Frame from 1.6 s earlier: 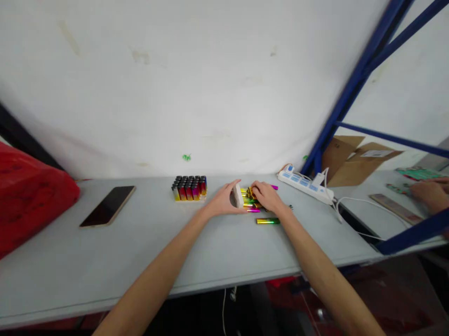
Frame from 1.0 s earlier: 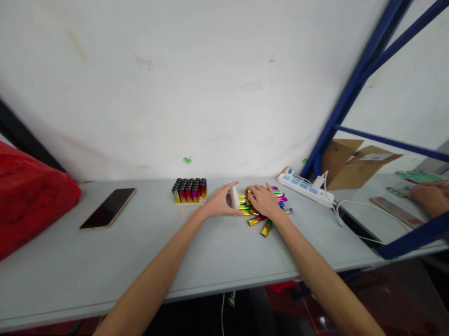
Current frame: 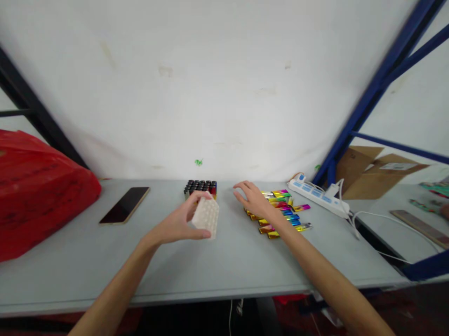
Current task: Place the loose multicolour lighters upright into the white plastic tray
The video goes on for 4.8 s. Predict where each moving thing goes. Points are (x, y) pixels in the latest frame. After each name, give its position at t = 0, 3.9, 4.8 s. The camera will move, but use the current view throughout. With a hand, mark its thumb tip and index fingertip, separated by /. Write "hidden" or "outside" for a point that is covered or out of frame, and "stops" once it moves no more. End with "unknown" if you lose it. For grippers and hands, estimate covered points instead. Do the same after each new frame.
white plastic tray: (206, 217) (178, 200) (178, 200)
bunch of multicolour lighters: (201, 188) (248, 201) (246, 200)
left hand: (210, 234)/(212, 199) (243, 215)/(239, 181) (240, 216)/(238, 185)
right hand: (235, 193)/(232, 188) (247, 195)/(246, 195) (246, 194)/(247, 195)

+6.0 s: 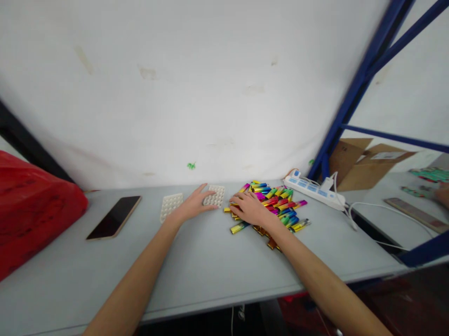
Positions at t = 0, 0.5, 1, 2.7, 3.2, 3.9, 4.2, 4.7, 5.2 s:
white plastic tray: (171, 205) (174, 201) (180, 210) (187, 209) (187, 209) (187, 209) (187, 209) (191, 215) (215, 217)
white plastic tray: (214, 196) (194, 201) (197, 216) (201, 219) (201, 219) (201, 219) (201, 219) (197, 233) (216, 239)
left hand: (217, 208)/(215, 194) (193, 214)/(193, 204) (192, 228)/(195, 216) unknown

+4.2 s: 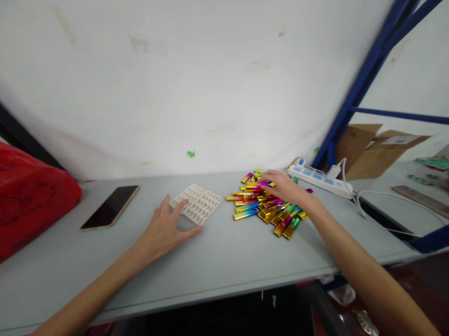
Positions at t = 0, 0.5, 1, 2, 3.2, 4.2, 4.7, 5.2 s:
white plastic tray: (188, 197) (191, 202) (216, 204) (210, 203) stops
white plastic tray: (203, 207) (198, 220) (218, 226) (213, 224) stops
red and gold lighter: hidden hidden (254, 189) (218, 183) (201, 190) (196, 190) stops
red and gold lighter: hidden hidden hidden hidden hidden hidden (251, 182) (215, 182)
left hand: (199, 225)/(187, 199) (190, 236)/(192, 213) (206, 241)/(214, 213) (207, 243)/(214, 212) (207, 241)/(212, 216) (204, 240)/(212, 216) (203, 237)/(212, 212) (207, 237)/(212, 215)
right hand: (261, 185)/(258, 185) (254, 185)/(254, 185) (252, 187)/(252, 188) (214, 172)/(217, 189) (199, 191)/(201, 187) (249, 187)/(248, 187) (246, 186)/(246, 184) (207, 179)/(213, 184)

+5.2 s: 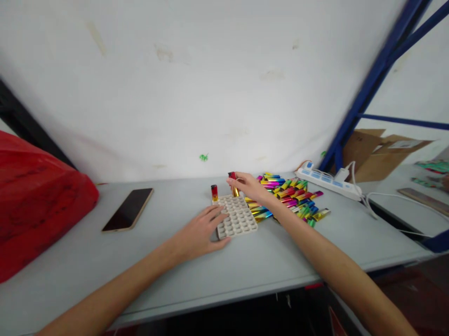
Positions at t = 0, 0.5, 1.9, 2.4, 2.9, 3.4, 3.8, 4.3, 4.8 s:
red and gold lighter: (234, 184) (230, 188) (215, 197) stops
red and gold lighter: hidden hidden hidden hidden (257, 198) (253, 187) (237, 185) (235, 191) (227, 189)
right hand: (228, 181)/(231, 186) (221, 185)/(228, 195) (215, 197)/(217, 197) (242, 183)/(244, 187) (261, 200)/(259, 200) (255, 182)/(254, 182) (234, 173)/(234, 177) (226, 191)/(237, 199) (223, 191)/(227, 197)

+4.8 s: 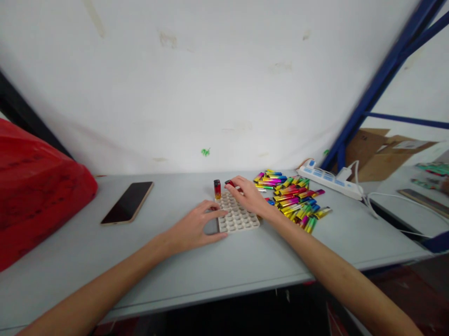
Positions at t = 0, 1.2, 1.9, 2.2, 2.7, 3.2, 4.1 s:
red and gold lighter: (230, 185) (218, 193) stops
red and gold lighter: hidden hidden (267, 188) (258, 170) (242, 184) (239, 189) (221, 197)
right hand: (226, 187)/(229, 192) (263, 195)/(260, 193) (261, 192)/(258, 192) (255, 167)/(255, 172) (231, 182)/(240, 193) (230, 186)/(237, 197) (216, 200)/(222, 197)

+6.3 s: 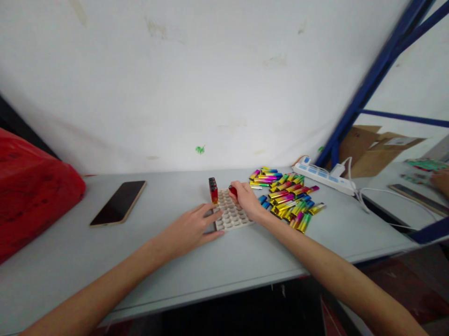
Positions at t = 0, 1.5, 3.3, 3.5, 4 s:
red and gold lighter: (234, 190) (218, 197) stops
red and gold lighter: hidden hidden (280, 190) (279, 187) (242, 179)
right hand: (231, 182)/(235, 198) (218, 194)/(219, 195) (277, 193)/(277, 194) (276, 187)/(275, 185) (238, 166)/(237, 174)

